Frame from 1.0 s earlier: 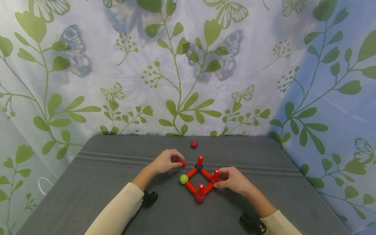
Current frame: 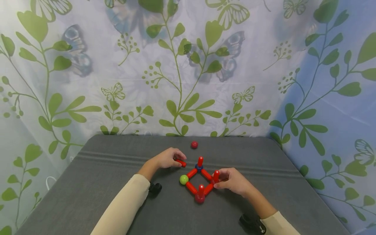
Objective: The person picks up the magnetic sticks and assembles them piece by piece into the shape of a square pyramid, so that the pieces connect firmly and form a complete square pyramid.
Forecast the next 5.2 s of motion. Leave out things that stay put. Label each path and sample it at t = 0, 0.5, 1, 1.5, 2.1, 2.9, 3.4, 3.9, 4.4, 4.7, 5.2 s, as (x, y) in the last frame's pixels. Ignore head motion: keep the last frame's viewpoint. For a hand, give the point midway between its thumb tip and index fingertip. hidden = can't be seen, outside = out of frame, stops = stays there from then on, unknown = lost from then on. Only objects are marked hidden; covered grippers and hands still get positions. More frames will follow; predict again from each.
red magnetic stick: (180, 162) (181, 162) (180, 163) (179, 164) (180, 165) (185, 171) (184, 172) (183, 177) (184, 185) stops
left hand: (186, 163) (186, 165) (186, 166) (183, 166) (184, 165) (188, 171) (188, 173) (186, 185) (186, 194) stops
right hand: (216, 183) (216, 183) (216, 184) (216, 183) (216, 182) (217, 182) (217, 182) (216, 184) (212, 194) stops

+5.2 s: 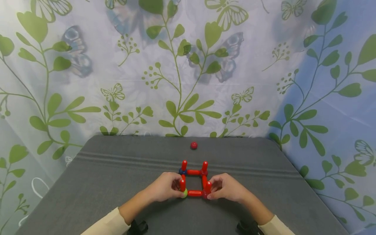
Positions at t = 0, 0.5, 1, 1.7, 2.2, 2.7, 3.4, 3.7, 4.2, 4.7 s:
left hand: (185, 194) (187, 186) (191, 185) (192, 184) (187, 167) (191, 171) (193, 174) (193, 174) (190, 173) (184, 184)
right hand: (211, 195) (211, 186) (205, 183) (204, 183) (211, 168) (204, 171) (202, 173) (203, 173) (205, 172) (208, 155)

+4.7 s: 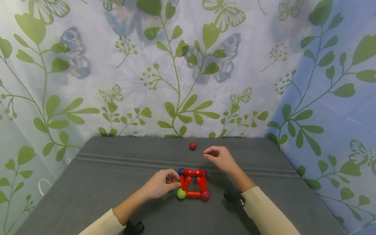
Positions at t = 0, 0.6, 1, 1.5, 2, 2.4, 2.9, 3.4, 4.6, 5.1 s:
red magnetic ball: (192, 146) (192, 146) (192, 146) (192, 146) (192, 146) (193, 146) (191, 149) (190, 149) (192, 165) (193, 171)
left hand: (183, 184) (182, 185) (181, 158) (190, 148) (195, 146) (196, 147) (195, 150) (194, 150) (195, 166) (197, 173)
right hand: (206, 156) (204, 151) (207, 160) (208, 185) (206, 194) stops

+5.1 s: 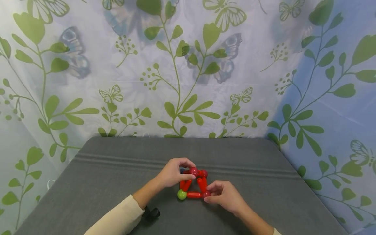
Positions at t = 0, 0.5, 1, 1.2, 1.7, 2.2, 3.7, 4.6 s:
red magnetic stick: (187, 185) (187, 185) (187, 184) (188, 183) (189, 183) (189, 183) (185, 177) (186, 177)
left hand: (198, 174) (198, 176) (189, 184) (191, 187) (192, 188) (192, 188) (182, 188) (182, 189)
right hand: (208, 196) (207, 196) (206, 187) (202, 186) (202, 182) (202, 176) (205, 189) (205, 189)

